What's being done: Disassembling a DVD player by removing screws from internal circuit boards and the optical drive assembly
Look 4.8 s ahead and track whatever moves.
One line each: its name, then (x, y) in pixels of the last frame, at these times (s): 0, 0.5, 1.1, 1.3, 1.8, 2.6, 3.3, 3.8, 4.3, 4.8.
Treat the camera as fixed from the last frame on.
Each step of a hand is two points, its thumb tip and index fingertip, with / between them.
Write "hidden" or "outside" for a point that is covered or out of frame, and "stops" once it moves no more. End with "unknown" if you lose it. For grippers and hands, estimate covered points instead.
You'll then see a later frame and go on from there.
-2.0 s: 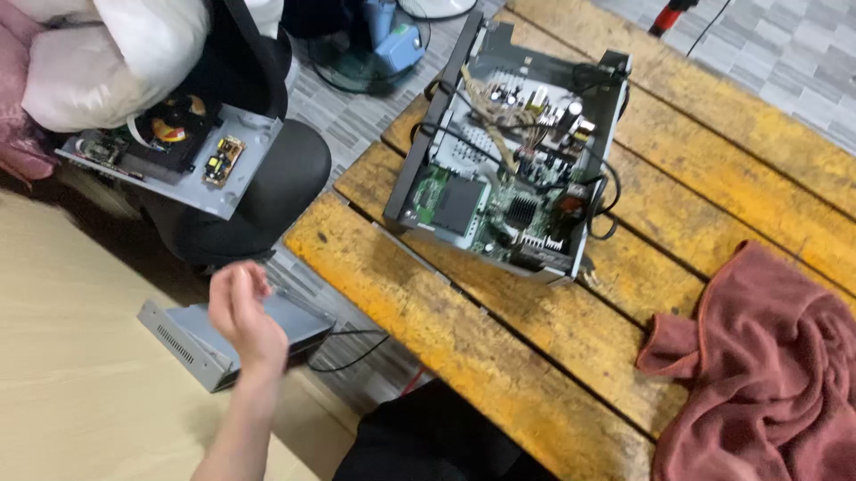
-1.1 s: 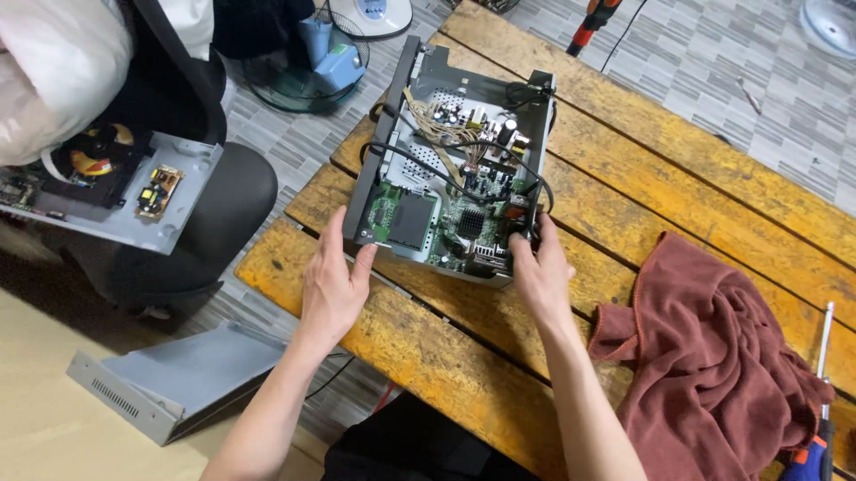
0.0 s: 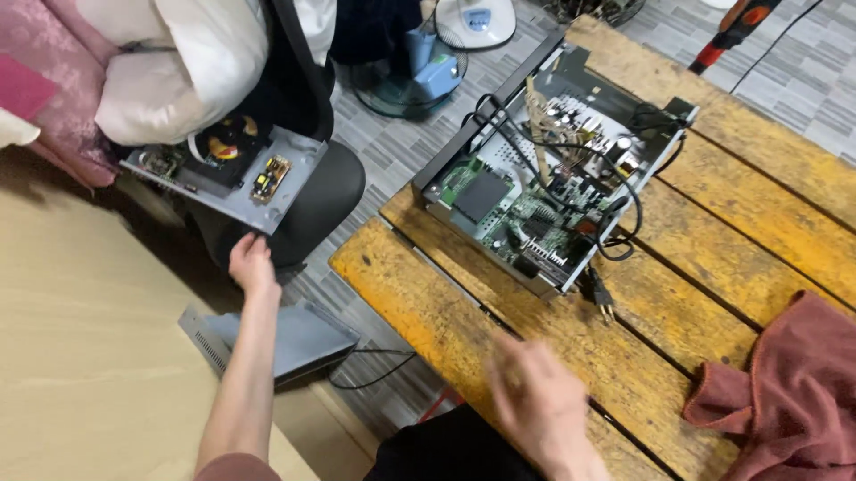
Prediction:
open gray DVD player with disc drive: (225, 167) (225, 167) (225, 167) (225, 167) (226, 164) (224, 177) (226, 172) (218, 198) (240, 267) (273, 322)
left hand: (261, 238)/(252, 232) (228, 267)/(234, 271) (223, 224)/(231, 242) (228, 215)/(244, 231) (251, 206)/(255, 210) (243, 229)/(246, 228) (228, 213)/(220, 214) (222, 252)/(216, 252) (248, 324)/(243, 319) (290, 383)/(278, 370)
right hand: (489, 362)/(495, 339) (451, 368)/(457, 371) (442, 341)/(447, 341) (445, 334)/(448, 340) (488, 364)/(494, 372) (466, 341)/(468, 351) (443, 329)/(444, 344) (448, 341)/(454, 351) (464, 369)/(465, 370) (471, 373)/(471, 373)

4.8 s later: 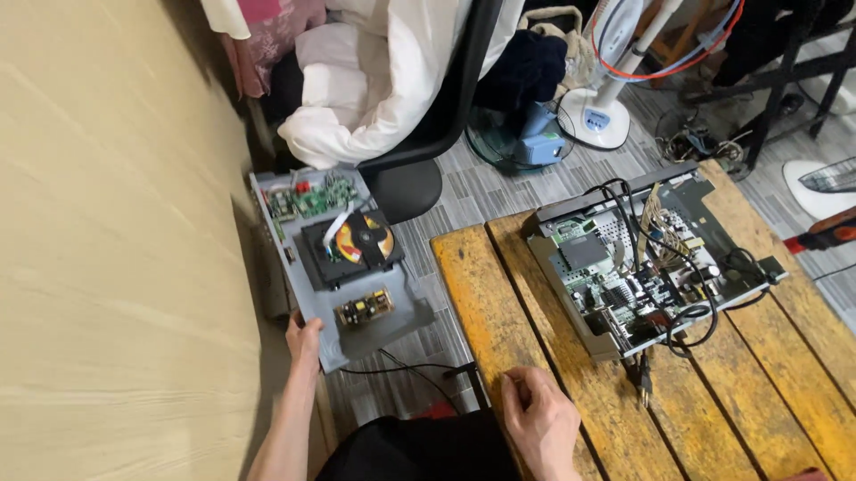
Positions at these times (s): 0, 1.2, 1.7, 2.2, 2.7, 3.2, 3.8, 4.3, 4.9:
open gray DVD player with disc drive: (341, 265) (274, 162) (343, 151) (527, 221) (724, 406) (675, 362) outside outside outside
maroon cloth: outside outside outside outside outside outside outside (796, 426) (795, 381)
left hand: (318, 323)/(312, 308) (281, 265)/(264, 243) (294, 264)/(282, 236) (397, 317)/(382, 269) (551, 405)/(562, 373) (499, 390)/(506, 363) outside/(620, 464) outside (736, 387)/(773, 392)
right hand: (508, 380)/(507, 380) (508, 380)/(510, 382) (524, 383)/(521, 385) outside outside outside outside outside outside

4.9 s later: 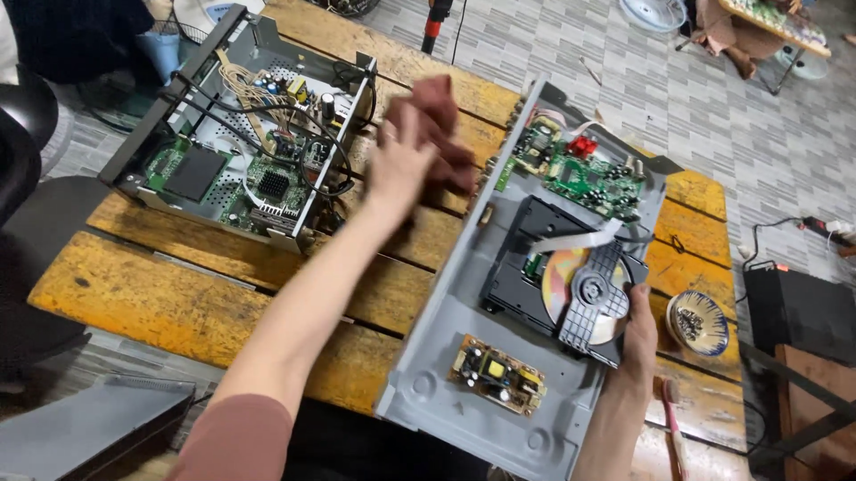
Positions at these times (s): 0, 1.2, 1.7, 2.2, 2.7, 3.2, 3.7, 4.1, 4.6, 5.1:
open black electronics chassis with power cord: (247, 134) (247, 134) (247, 134) (247, 134) (260, 135) (305, 146) stops
open gray DVD player with disc drive: (535, 278) (502, 281) (485, 290) (477, 284) (483, 281) (484, 286) (491, 280) (489, 275) (508, 252) (514, 244)
maroon cloth: (431, 140) (408, 150) stops
left hand: (413, 175)/(429, 159) (234, 256)/(234, 237) (247, 245)/(231, 237) (402, 207)/(409, 167) (379, 191)/(378, 181) (432, 218)/(439, 192) (430, 255)/(423, 209) (426, 248)/(431, 202) (452, 224)/(460, 184) (455, 220)/(454, 193)
right hand: (645, 281)/(623, 283) (583, 276)/(572, 294) (576, 280)/(570, 291) (570, 272)/(568, 267) (576, 270)/(575, 264) (587, 273)/(582, 267) (593, 278)/(582, 275) (584, 278)/(581, 267) (600, 277)/(612, 265) (620, 272)/(615, 261)

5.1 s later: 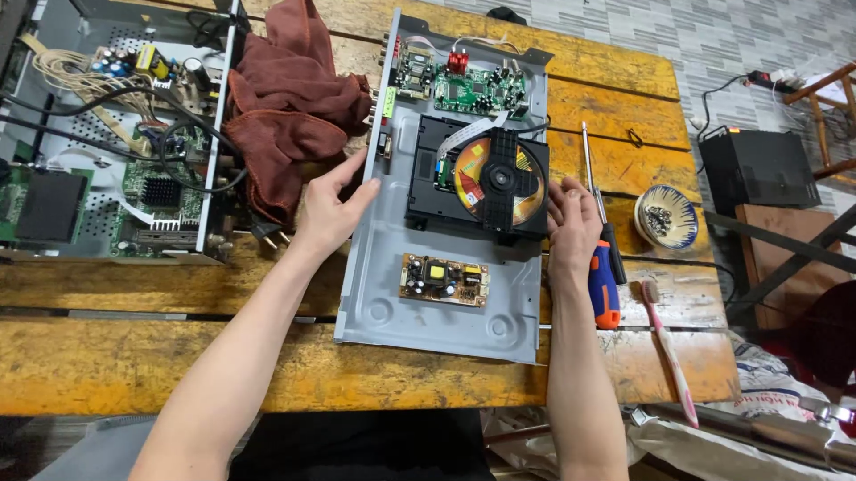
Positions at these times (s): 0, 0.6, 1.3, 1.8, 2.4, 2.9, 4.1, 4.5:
pink and white toothbrush: (671, 351) (671, 351) (666, 334) hidden hidden (611, 331) stops
black-handled screwdriver: (610, 244) (610, 244) (610, 244) (610, 244) (614, 249) (648, 240) (519, 282) (519, 280)
left hand: (380, 181)/(371, 149) (362, 173)/(367, 150) (364, 170)/(366, 147) (365, 172)/(371, 150) (364, 173)/(369, 150) (364, 170)/(366, 149) (411, 307)/(421, 254) (405, 303)/(414, 256)
right hand: (574, 191)/(567, 179) (544, 196)/(554, 184) (690, 369)/(687, 361) (623, 287)/(641, 271) (622, 280)/(626, 273) (678, 253)/(684, 254) (549, 259)/(546, 251) (546, 252)/(544, 250)

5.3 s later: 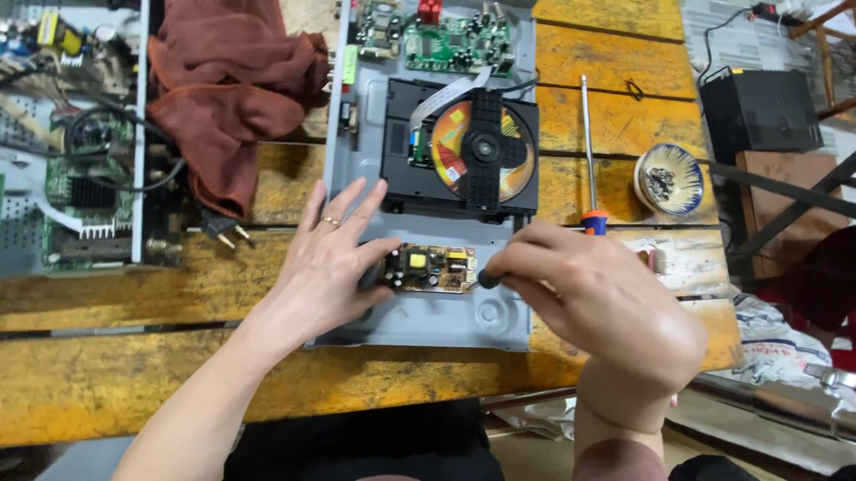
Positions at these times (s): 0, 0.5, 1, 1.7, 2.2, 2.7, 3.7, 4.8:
black-handled screwdriver: (492, 278) (506, 288) (527, 275) (519, 287) (527, 267) (519, 272) (496, 287) (533, 277)
left hand: (391, 295)/(395, 244) (481, 287)/(487, 254) (513, 296)/(516, 267) (509, 304)/(510, 268) (463, 301)/(469, 257) (460, 298)/(465, 263) (490, 312)/(481, 268) (526, 299)/(532, 277)
right hand: (504, 279)/(492, 274) (519, 294)/(517, 294) (510, 290)/(537, 269) (509, 298)/(539, 289) (532, 274)/(533, 249) (528, 282)/(505, 258) (503, 283)/(497, 288) (516, 292)/(534, 265)

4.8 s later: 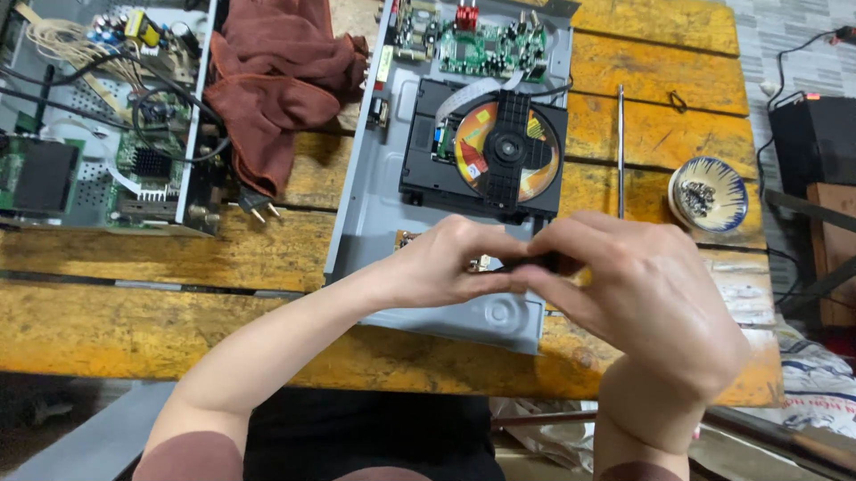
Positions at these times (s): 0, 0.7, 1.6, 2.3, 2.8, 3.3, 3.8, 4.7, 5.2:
open gray DVD player with disc drive: (457, 163) (457, 163) (457, 163) (457, 163) (457, 163) (457, 163) (457, 163) (457, 163) (445, 187)
black-handled screwdriver: (532, 263) (513, 271) (513, 271) (530, 288) (495, 348) (519, 330) (505, 314) (524, 340) (513, 290)
left hand: (527, 288)/(538, 269) (506, 293)/(534, 273) (512, 289)/(528, 259) (395, 351)/(388, 371) (454, 335)/(459, 304) (497, 349)/(502, 321) (500, 347)/(481, 318) (376, 174)/(339, 120) (358, 153)/(347, 88)
right hand: (515, 277)/(538, 254) (512, 297)/(531, 257) (516, 282)/(507, 255) (521, 299)/(539, 271) (496, 362)/(509, 346) (502, 350)/(530, 325) (502, 334)/(521, 311) (513, 364)/(505, 352) (502, 303)/(479, 291)

